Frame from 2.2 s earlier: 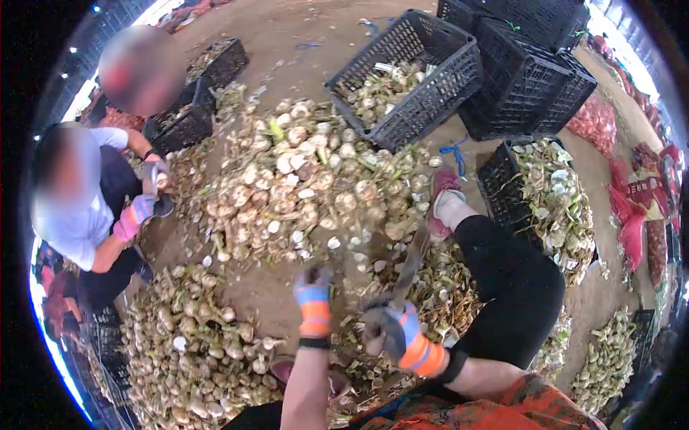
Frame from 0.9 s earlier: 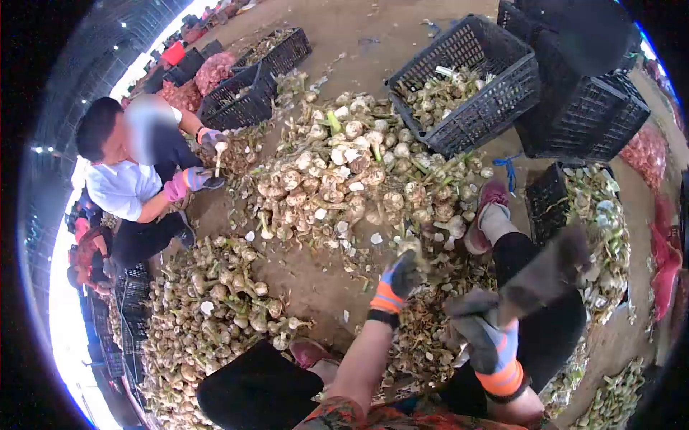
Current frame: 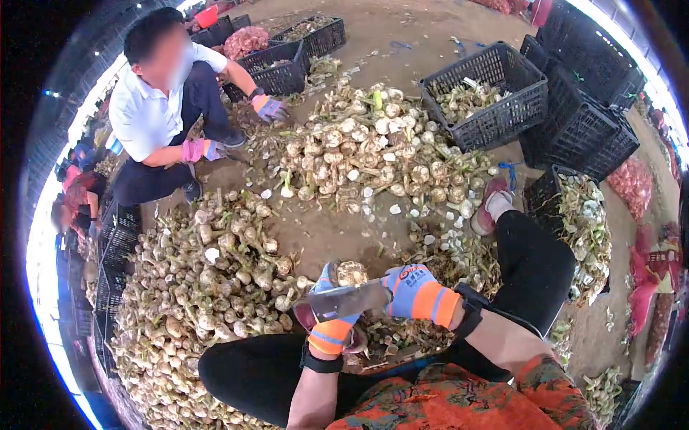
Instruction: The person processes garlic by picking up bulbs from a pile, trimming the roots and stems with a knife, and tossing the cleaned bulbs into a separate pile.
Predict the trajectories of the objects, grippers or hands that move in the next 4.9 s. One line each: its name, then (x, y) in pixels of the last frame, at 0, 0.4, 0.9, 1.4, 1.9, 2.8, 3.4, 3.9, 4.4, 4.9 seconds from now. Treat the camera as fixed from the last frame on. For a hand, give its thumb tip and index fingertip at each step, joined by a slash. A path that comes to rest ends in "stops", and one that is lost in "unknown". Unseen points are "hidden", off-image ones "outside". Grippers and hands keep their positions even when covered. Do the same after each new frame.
cleaver knife: (347, 301) (354, 301) (390, 259) (466, 165) (490, 163) (432, 174) (496, 150) (432, 178) (497, 150) (430, 199)
garlic bulb with green stem: (351, 274) (353, 275) (320, 274) hidden hidden hidden hidden hidden hidden hidden
bunch of untrimmed garlic bulbs: (447, 183) (447, 183) (447, 183) (447, 183) (447, 183) (399, 216) (373, 244) (387, 229) (385, 243) (383, 236)
left hand: (346, 272)/(347, 263) (377, 289)/(347, 263) (312, 262)/(318, 269) (238, 277)/(254, 259) (388, 254)/(377, 239) (391, 263)/(394, 250) (324, 251)/(302, 241) (349, 262)/(325, 261) (322, 277)/(299, 271) (330, 265)/(319, 252)
right hand: (388, 308)/(390, 290) (391, 310)/(389, 290) (378, 291)/(379, 290) (460, 191)/(462, 192) (491, 158)/(487, 156) (426, 201)/(438, 196) (478, 170)/(487, 170) (439, 197)/(443, 197) (485, 162)/(480, 163) (436, 224)/(438, 221)

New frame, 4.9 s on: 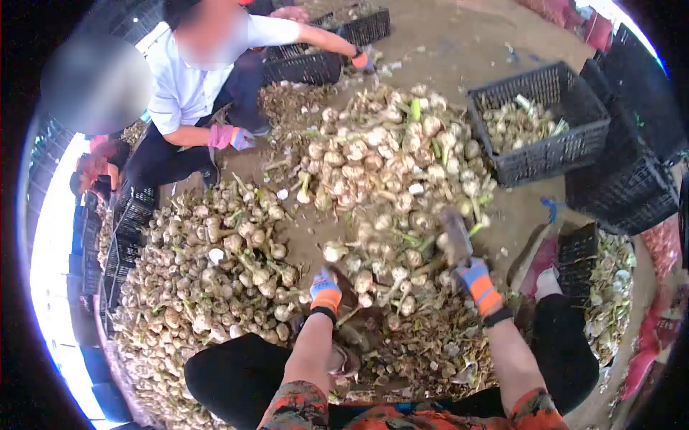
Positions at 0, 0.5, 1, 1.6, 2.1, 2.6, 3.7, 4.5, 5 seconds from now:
cleaver knife: (456, 234) (347, 337) (318, 397) (336, 373) (376, 325) (340, 373) (332, 368) (364, 344) (449, 301)
garlic bulb: hidden (299, 337) (330, 378) (344, 357) (341, 344) (350, 348) (354, 336) (309, 348) hidden
left hand: (335, 289)/(326, 271) (317, 347)/(304, 319) (340, 385)/(331, 368) (347, 366)/(344, 347) (355, 348)/(340, 328) (351, 354)/(351, 336) (345, 339)/(345, 327) (308, 350)/(312, 350) (314, 254)/(324, 255)
right hand: (457, 265)/(460, 260) (382, 387)/(402, 375) (364, 417)/(371, 395) (371, 388)/(382, 370) (383, 358)/(387, 344) (379, 385)/(384, 369) (372, 387)/(382, 368) (379, 346)/(378, 344) (410, 339)/(406, 337)

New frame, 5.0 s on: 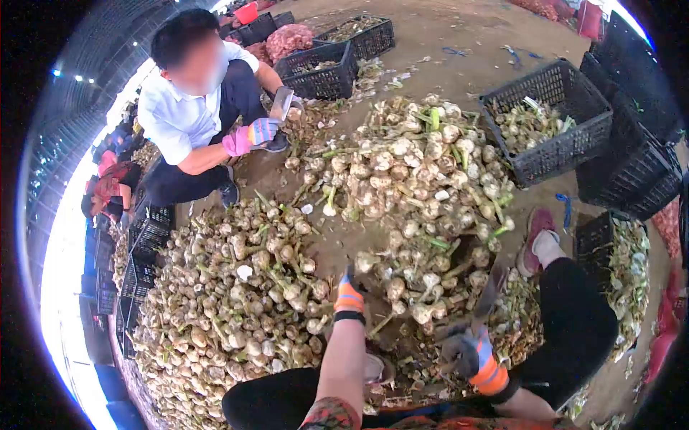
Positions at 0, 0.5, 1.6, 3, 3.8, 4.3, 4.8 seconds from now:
cleaver knife: (488, 296) (435, 319) (382, 368) (512, 291) (385, 384) (391, 377) (384, 374)
white garlic bulb: (365, 261) (358, 265) (392, 348) hidden hidden hidden hidden
small garlic bulb: (398, 306) (398, 306) (398, 306) (398, 306) (395, 356) (400, 364) (394, 345)
left hand: (349, 264)/(359, 265) (367, 282)/(350, 266) (367, 343)/(388, 341) (365, 309)/(353, 304) (390, 358)/(389, 345) (415, 378)/(402, 358) (385, 347)/(388, 337)
right hand: (455, 336)/(449, 335) (440, 338)/(444, 327) (418, 380)/(422, 360) (476, 329)/(470, 336) (427, 396)/(430, 376) (428, 386)/(432, 367) (420, 384)/(424, 368)

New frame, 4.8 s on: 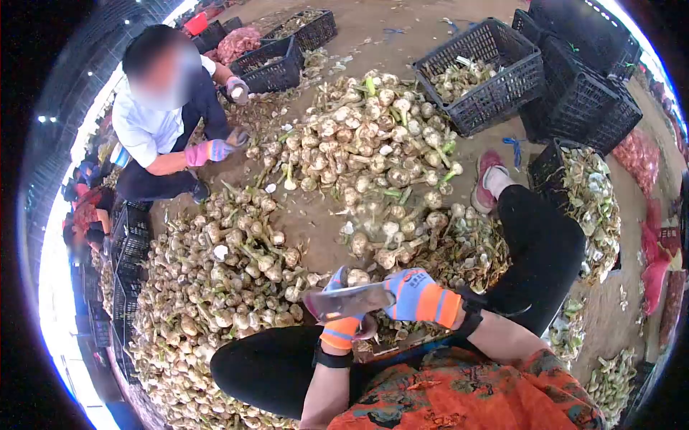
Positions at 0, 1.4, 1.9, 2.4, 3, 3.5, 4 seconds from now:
cleaver knife: (350, 301) (469, 203) (431, 235) (356, 301) (356, 302) (359, 306) (364, 292)
large garlic bulb: (385, 258) (387, 252) (332, 243) (352, 279) (362, 275) stops
left hand: (349, 281)/(352, 274) (391, 264)/(388, 261) (340, 257)/(337, 243) (334, 270)/(350, 262) (365, 278)/(362, 269) (367, 284)/(361, 269) (372, 293)/(365, 278)
right hand: (386, 305)/(388, 291) (435, 245)/(441, 247) (415, 260)/(409, 256) (395, 310)/(397, 291) (395, 309)/(396, 291) (397, 312)/(399, 295) (393, 303)/(398, 287)

